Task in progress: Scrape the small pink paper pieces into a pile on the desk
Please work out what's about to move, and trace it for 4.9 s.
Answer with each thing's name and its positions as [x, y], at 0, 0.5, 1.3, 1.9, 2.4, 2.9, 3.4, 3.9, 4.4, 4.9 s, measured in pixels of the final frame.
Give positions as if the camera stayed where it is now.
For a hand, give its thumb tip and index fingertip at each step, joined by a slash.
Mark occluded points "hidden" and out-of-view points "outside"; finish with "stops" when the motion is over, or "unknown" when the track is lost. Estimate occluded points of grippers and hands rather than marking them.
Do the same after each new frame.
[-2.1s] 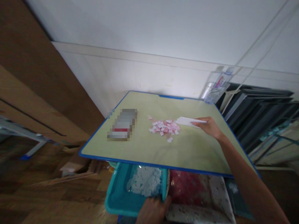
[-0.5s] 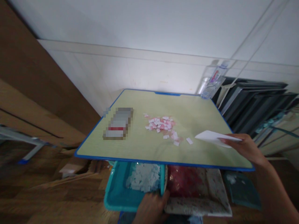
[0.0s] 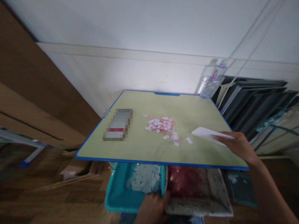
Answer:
white plastic scraper: [211, 135] [213, 137] [218, 141] [215, 152] [171, 142] [165, 149] [172, 146] [168, 152] [207, 127] [203, 135]
small white paper piece: [189, 141] [190, 136] [191, 142] [189, 151] [152, 151] [147, 157] [144, 163] [144, 163] hidden hidden
right hand: [215, 139]/[212, 138] [218, 141]/[215, 140] [223, 146]/[219, 145] [219, 156]/[214, 155] [175, 143]/[178, 148] [169, 147]/[174, 153] [176, 148]/[178, 152] [170, 153]/[172, 157] [209, 131]/[208, 130] [207, 139]/[202, 137]

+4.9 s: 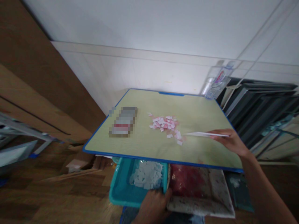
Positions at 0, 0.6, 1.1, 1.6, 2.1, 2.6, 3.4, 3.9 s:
white plastic scraper: [207, 135] [205, 138] [210, 148] [217, 150] [216, 157] [212, 150] [206, 151] [194, 149]
small white paper piece: [179, 142] [179, 142] [180, 151] [180, 151] [180, 151] [180, 151] [180, 151] [174, 152]
right hand: [211, 139]/[205, 137] [210, 141]/[203, 140] [214, 151]/[206, 150] [223, 154]/[221, 154] [224, 161]/[219, 160] [217, 154]/[211, 152] [211, 151]/[213, 153] [199, 151]/[202, 156]

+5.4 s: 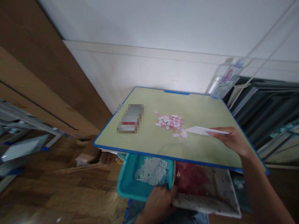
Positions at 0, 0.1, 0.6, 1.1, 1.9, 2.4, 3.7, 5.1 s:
white plastic scraper: [206, 131] [204, 136] [207, 138] [209, 143] [210, 136] [203, 139] [213, 138] [215, 139]
right hand: [211, 135]/[207, 133] [209, 138]/[206, 137] [211, 140]/[207, 138] [214, 147]/[209, 145] [214, 140]/[209, 140] [210, 143]/[205, 142] [219, 143]/[216, 143] [220, 143]/[219, 144]

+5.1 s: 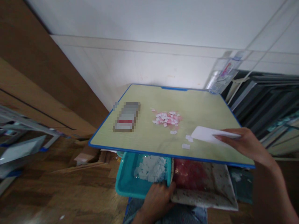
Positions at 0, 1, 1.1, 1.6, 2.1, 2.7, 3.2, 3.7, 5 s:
white plastic scraper: [213, 135] [207, 134] [207, 130] [209, 149] [195, 140] [191, 137] [190, 140] [191, 134] [203, 142]
small white paper piece: [186, 146] [186, 146] [186, 146] [181, 150] [162, 146] stops
right hand: [217, 139]/[217, 140] [212, 136]/[210, 137] [212, 134]/[209, 134] [211, 152]/[209, 153] [199, 142]/[197, 143] [195, 139]/[193, 138] [194, 140]/[191, 140] [194, 137]/[191, 136] [206, 144]/[204, 145]

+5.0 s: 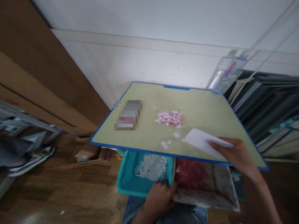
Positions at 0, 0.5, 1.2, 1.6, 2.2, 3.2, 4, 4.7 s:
white plastic scraper: [206, 142] [196, 135] [182, 136] [170, 140] [168, 143] [201, 114] [195, 107] [210, 123]
small white paper piece: [164, 145] [164, 145] [163, 148] [160, 151] hidden hidden hidden hidden
right hand: [209, 144]/[207, 145] [200, 137]/[198, 137] [186, 136]/[186, 141] [174, 139]/[173, 141] [174, 142]/[174, 145] [207, 117]/[205, 117] [199, 108]/[196, 107] [215, 125]/[210, 123]

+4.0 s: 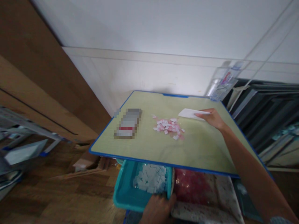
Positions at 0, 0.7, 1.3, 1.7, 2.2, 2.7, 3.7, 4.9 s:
white plastic scraper: [193, 114] [209, 131] [209, 137] [207, 138] [205, 130] [209, 134] [208, 134] [202, 132]
right hand: [197, 116]/[195, 115] [214, 133]/[210, 131] [214, 138]/[209, 137] [211, 140]/[206, 138] [207, 133]/[202, 131] [214, 138]/[208, 136] [213, 138]/[209, 136] [207, 136]/[203, 135]

